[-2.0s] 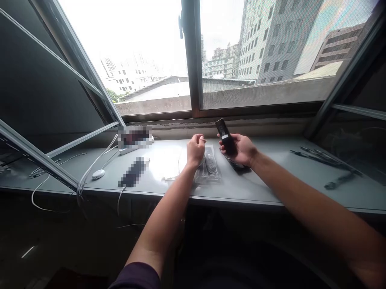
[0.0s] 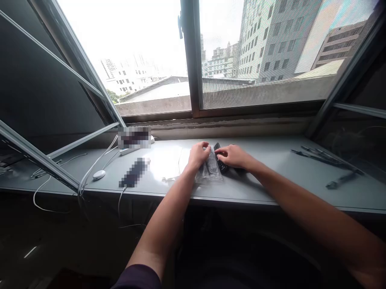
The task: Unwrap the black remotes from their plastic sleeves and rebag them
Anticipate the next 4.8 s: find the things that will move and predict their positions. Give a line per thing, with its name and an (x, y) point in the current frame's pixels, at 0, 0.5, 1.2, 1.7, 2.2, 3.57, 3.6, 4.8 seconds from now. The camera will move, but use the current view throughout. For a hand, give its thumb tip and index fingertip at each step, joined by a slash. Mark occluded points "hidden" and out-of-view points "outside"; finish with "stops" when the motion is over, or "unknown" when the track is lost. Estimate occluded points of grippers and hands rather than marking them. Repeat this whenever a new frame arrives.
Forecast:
clear plastic sleeve: (173, 164) (173, 164) (173, 164) (173, 164) hidden (201, 137) (200, 137) (193, 141)
left hand: (210, 147)/(211, 146) (211, 152)/(213, 148) (209, 149)/(211, 148) (191, 150)/(182, 150) unknown
right hand: (219, 157)/(214, 154) (217, 156)/(214, 153) (217, 156)/(215, 154) (217, 156)/(215, 154) (218, 156)/(216, 154) (212, 151)/(216, 151) (213, 151)/(216, 150) (214, 151)/(210, 147)

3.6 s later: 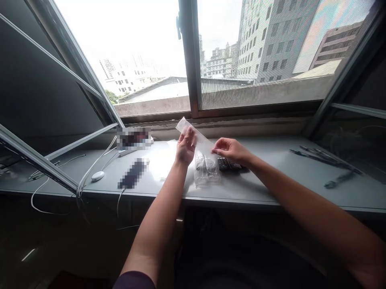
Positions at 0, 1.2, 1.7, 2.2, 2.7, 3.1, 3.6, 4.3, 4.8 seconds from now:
left hand: (190, 132)/(189, 126) (202, 139)/(203, 139) (196, 140)/(202, 137) (183, 140)/(186, 138) (181, 139)/(185, 137) (194, 138)/(196, 137) (199, 138)/(200, 137) (190, 138)/(189, 138) (190, 138)/(189, 139)
right hand: (211, 151)/(215, 151) (213, 151)/(209, 148) (210, 158)/(204, 150) (210, 157)/(204, 148) (210, 157)/(204, 151) (210, 157)/(205, 152) (210, 158)/(204, 149) (219, 170)/(215, 157) (219, 165)/(214, 155)

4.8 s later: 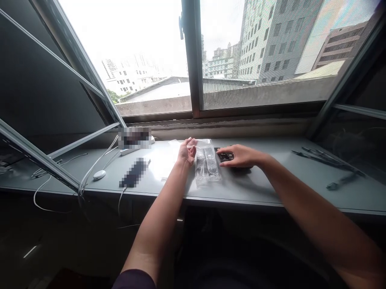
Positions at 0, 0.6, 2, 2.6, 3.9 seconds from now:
black remote control: (225, 157) (224, 142) (229, 138) (230, 140) (224, 139)
left hand: (191, 138)/(191, 139) (192, 138)/(190, 139) (194, 136)/(194, 137) (194, 134)/(193, 135) (188, 135)/(185, 132)
right hand: (221, 165)/(215, 155) (228, 132)/(230, 142) (231, 134)/(224, 135) (233, 136)/(226, 135) (221, 138)/(221, 135)

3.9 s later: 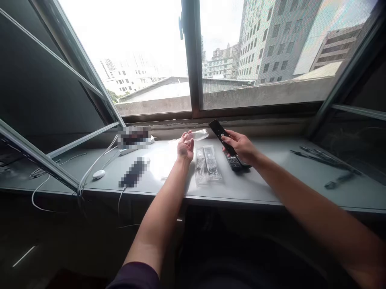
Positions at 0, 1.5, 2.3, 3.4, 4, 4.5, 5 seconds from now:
black remote control: (223, 138) (218, 146) (208, 138) (205, 138) (199, 136) stops
left hand: (187, 135)/(184, 132) (208, 137)/(207, 133) (202, 134)/(200, 134) (191, 132)/(189, 131) (200, 134)/(199, 134) (212, 141)/(210, 139) (210, 143)/(209, 141)
right hand: (220, 137)/(220, 135) (214, 145)/(215, 147) (216, 140)/(218, 140) (216, 144)/(221, 140) (213, 145)/(217, 142) stops

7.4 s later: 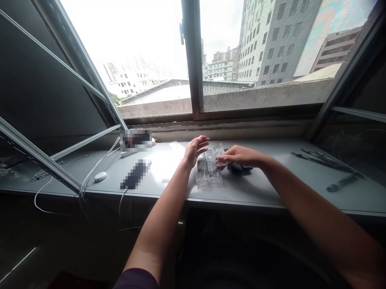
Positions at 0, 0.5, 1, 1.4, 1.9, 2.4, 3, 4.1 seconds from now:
clear plastic sleeve: (220, 156) (222, 159) (224, 163) stops
small round white device: (101, 176) (101, 176) (101, 176) (106, 174) (111, 172) (165, 195) (214, 255) (211, 244)
left hand: (202, 136)/(205, 138) (205, 139)/(207, 141) (204, 142)/(206, 142) (125, 162)/(123, 161) (116, 171)/(117, 170) (171, 200)/(166, 188) (217, 270)/(215, 250) (215, 253)/(215, 238)
right hand: (217, 159)/(219, 166) (218, 162)/(221, 171) (217, 152)/(220, 158) (217, 151)/(221, 157) (217, 153)/(221, 159) (202, 189)/(197, 181) (216, 262)/(216, 254) (216, 246)/(215, 246)

